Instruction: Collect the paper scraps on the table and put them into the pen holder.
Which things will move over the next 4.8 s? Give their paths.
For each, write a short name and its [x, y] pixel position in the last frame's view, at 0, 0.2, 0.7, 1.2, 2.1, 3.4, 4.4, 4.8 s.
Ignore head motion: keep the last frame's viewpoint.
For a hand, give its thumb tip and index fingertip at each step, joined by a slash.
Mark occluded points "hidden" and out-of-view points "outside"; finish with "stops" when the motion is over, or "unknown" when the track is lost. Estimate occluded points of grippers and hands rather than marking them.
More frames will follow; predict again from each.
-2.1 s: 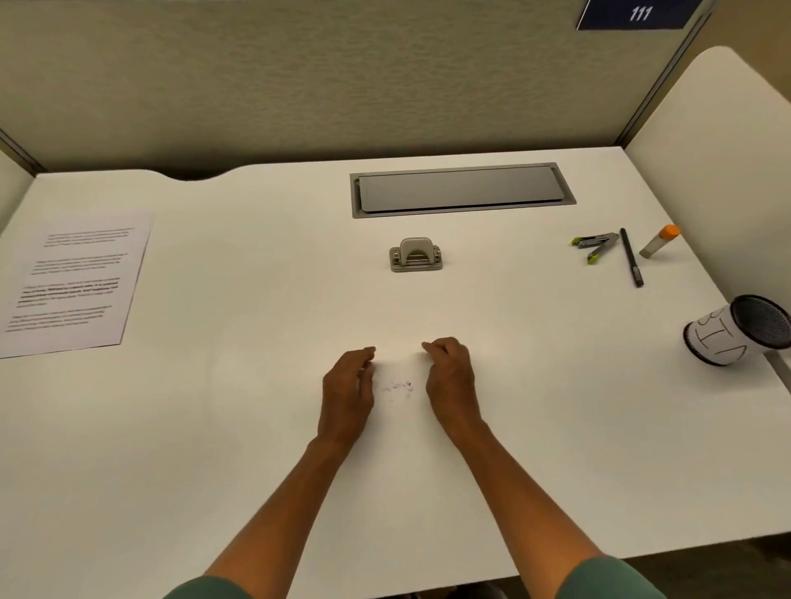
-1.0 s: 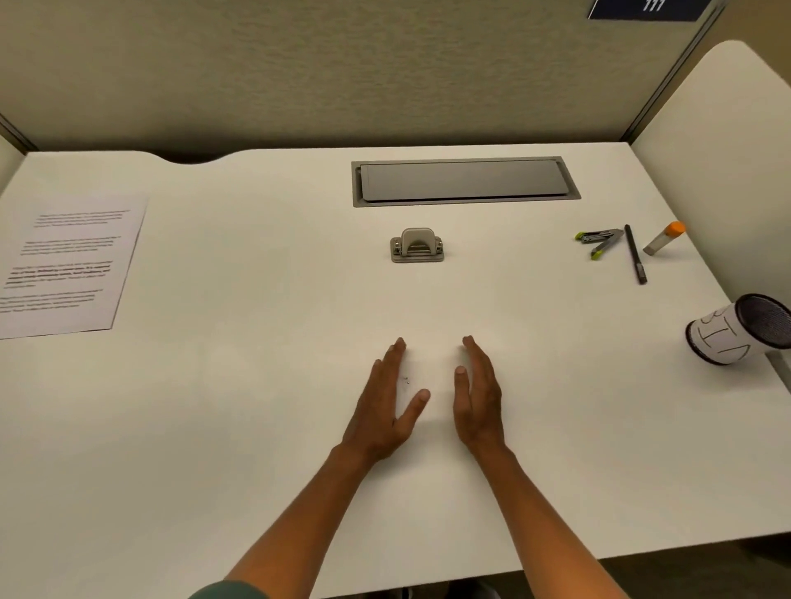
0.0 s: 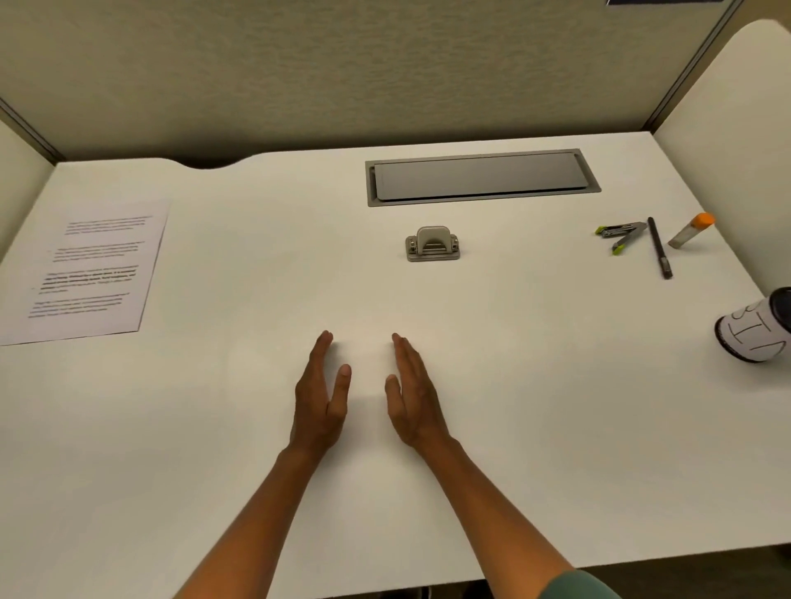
small white paper scraps: [425, 382] [425, 382] [425, 382] [420, 382] [428, 379] hidden outside outside
left hand: [343, 366]/[328, 334] [366, 375]/[350, 339] [409, 391]/[405, 364] [418, 385]/[418, 379] [408, 370]/[414, 375] outside outside outside
right hand: [391, 376]/[397, 337] [424, 366]/[434, 332] [422, 403]/[426, 365] [417, 384]/[414, 373] [444, 374]/[436, 380] outside outside outside

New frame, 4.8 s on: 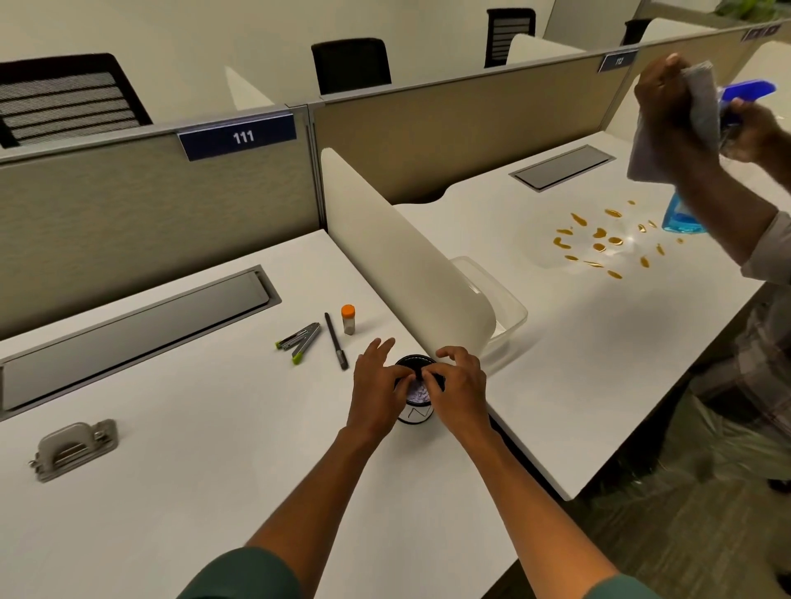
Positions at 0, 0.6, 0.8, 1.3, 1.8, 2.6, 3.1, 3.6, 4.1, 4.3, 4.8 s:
small white paper scraps: [418, 389] [420, 391] [421, 392] [408, 394] [408, 394] [408, 394] outside outside stops
left hand: [406, 375]/[411, 374] [411, 377]/[418, 370] [418, 381]/[407, 379] [387, 380]/[389, 365] [253, 440]/[235, 407] outside outside outside outside outside outside
right hand: [428, 372]/[425, 371] [429, 375]/[427, 370] [425, 378]/[428, 372] [421, 368]/[421, 363] [263, 417]/[272, 392] outside/[109, 568] outside outside outside outside outside

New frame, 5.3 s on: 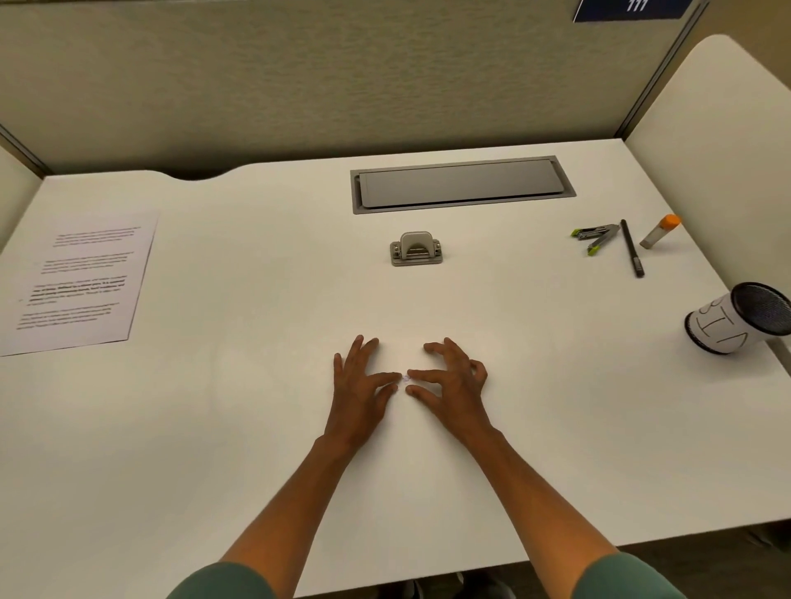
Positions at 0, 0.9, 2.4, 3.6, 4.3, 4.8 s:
small white paper scraps: [404, 377] [401, 381] hidden hidden hidden outside
left hand: [390, 384]/[398, 376] [373, 372]/[380, 360] [414, 387]/[410, 380] [417, 338]/[416, 342] [728, 287]/[735, 288] [771, 288]/[771, 292]
right hand: [410, 386]/[408, 373] [403, 382]/[404, 383] [469, 347]/[477, 349] [519, 330]/[529, 333] [758, 281]/[764, 282] outside

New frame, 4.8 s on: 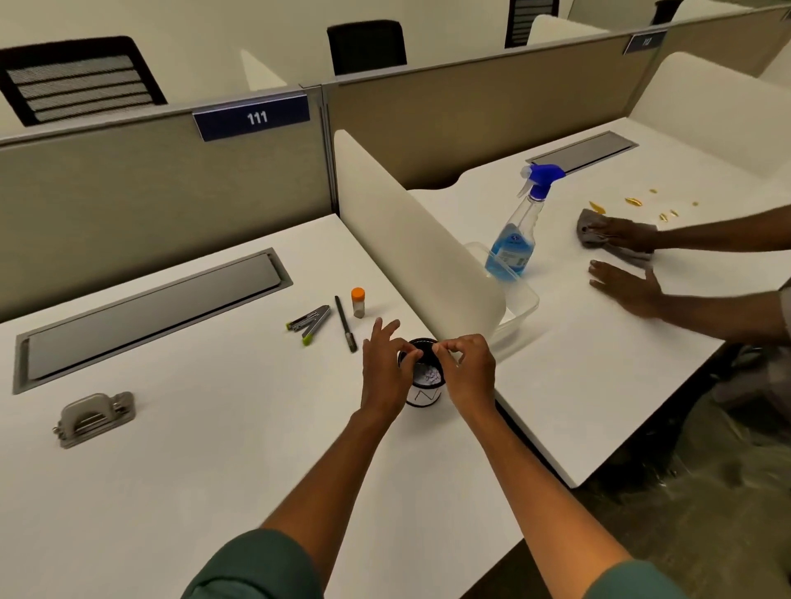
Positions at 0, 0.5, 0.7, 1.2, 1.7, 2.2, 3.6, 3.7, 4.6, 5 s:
left hand: [414, 350]/[415, 352] [418, 352]/[421, 354] [418, 358]/[410, 355] [385, 356]/[384, 335] [173, 478]/[164, 456] outside/[28, 576] outside outside outside outside
right hand: [438, 346]/[439, 346] [428, 349]/[431, 350] [429, 354]/[430, 348] [416, 339]/[414, 332] [257, 443]/[257, 433] [143, 539]/[145, 518] outside outside [94, 565]/[81, 573] [132, 528]/[127, 530]

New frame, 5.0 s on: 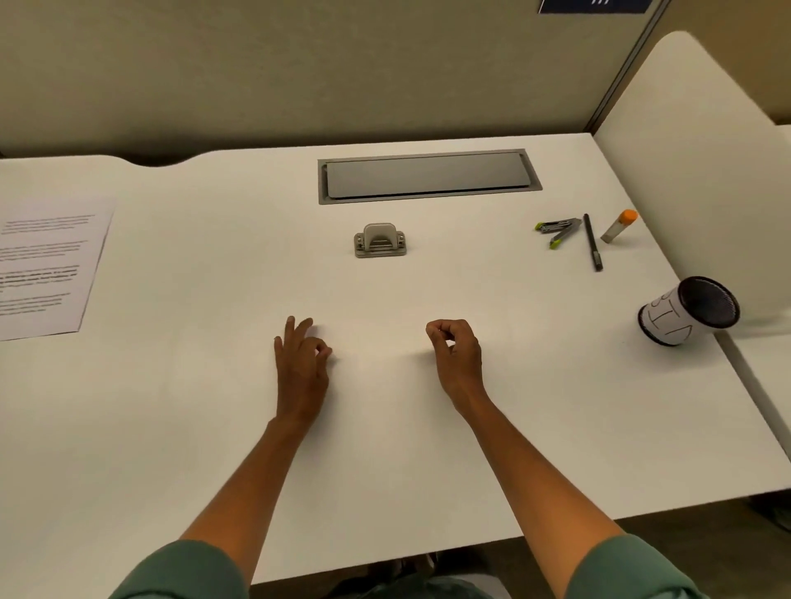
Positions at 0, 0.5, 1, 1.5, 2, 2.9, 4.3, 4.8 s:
left hand: [319, 350]/[325, 356] [479, 289]/[483, 293] [670, 283]/[669, 286] [698, 276]/[698, 281] [706, 278]/[699, 267] [560, 330]/[561, 321] [590, 342]/[577, 300] [602, 345]/[590, 306]
right hand: [432, 329]/[430, 328] [543, 292]/[541, 292] [725, 288]/[711, 290] [732, 290]/[723, 288] [730, 284]/[737, 280] [624, 345]/[633, 343] [641, 345]/[635, 348] [758, 289]/[750, 291]

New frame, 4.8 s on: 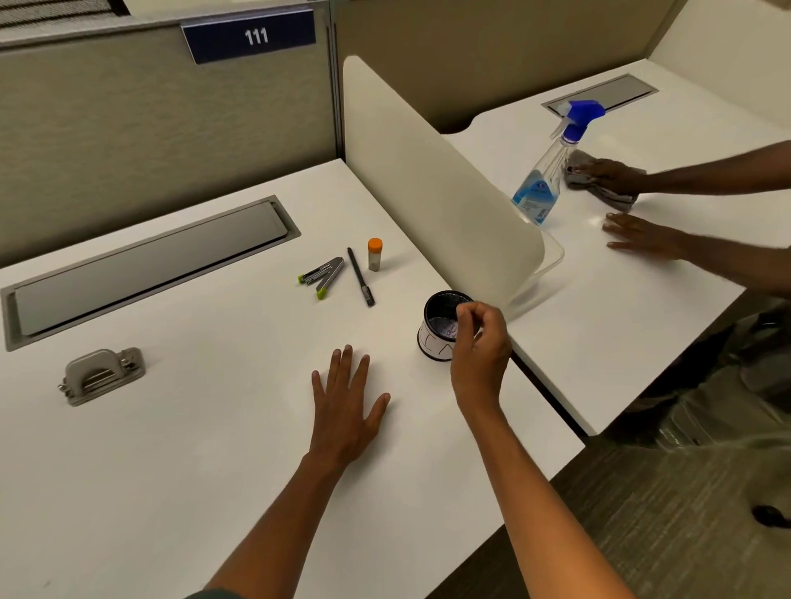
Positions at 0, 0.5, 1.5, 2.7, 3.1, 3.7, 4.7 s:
left hand: [382, 395]/[362, 356] [392, 391]/[388, 366] [408, 377]/[413, 379] [387, 359]/[392, 357] [435, 303]/[440, 304] [424, 313]/[421, 300] [407, 383]/[404, 379]
right hand: [463, 308]/[459, 311] [461, 309]/[458, 310] [431, 379]/[426, 369] [427, 371]/[425, 371] [469, 362]/[462, 362] [474, 309]/[468, 302] [447, 395]/[444, 384]

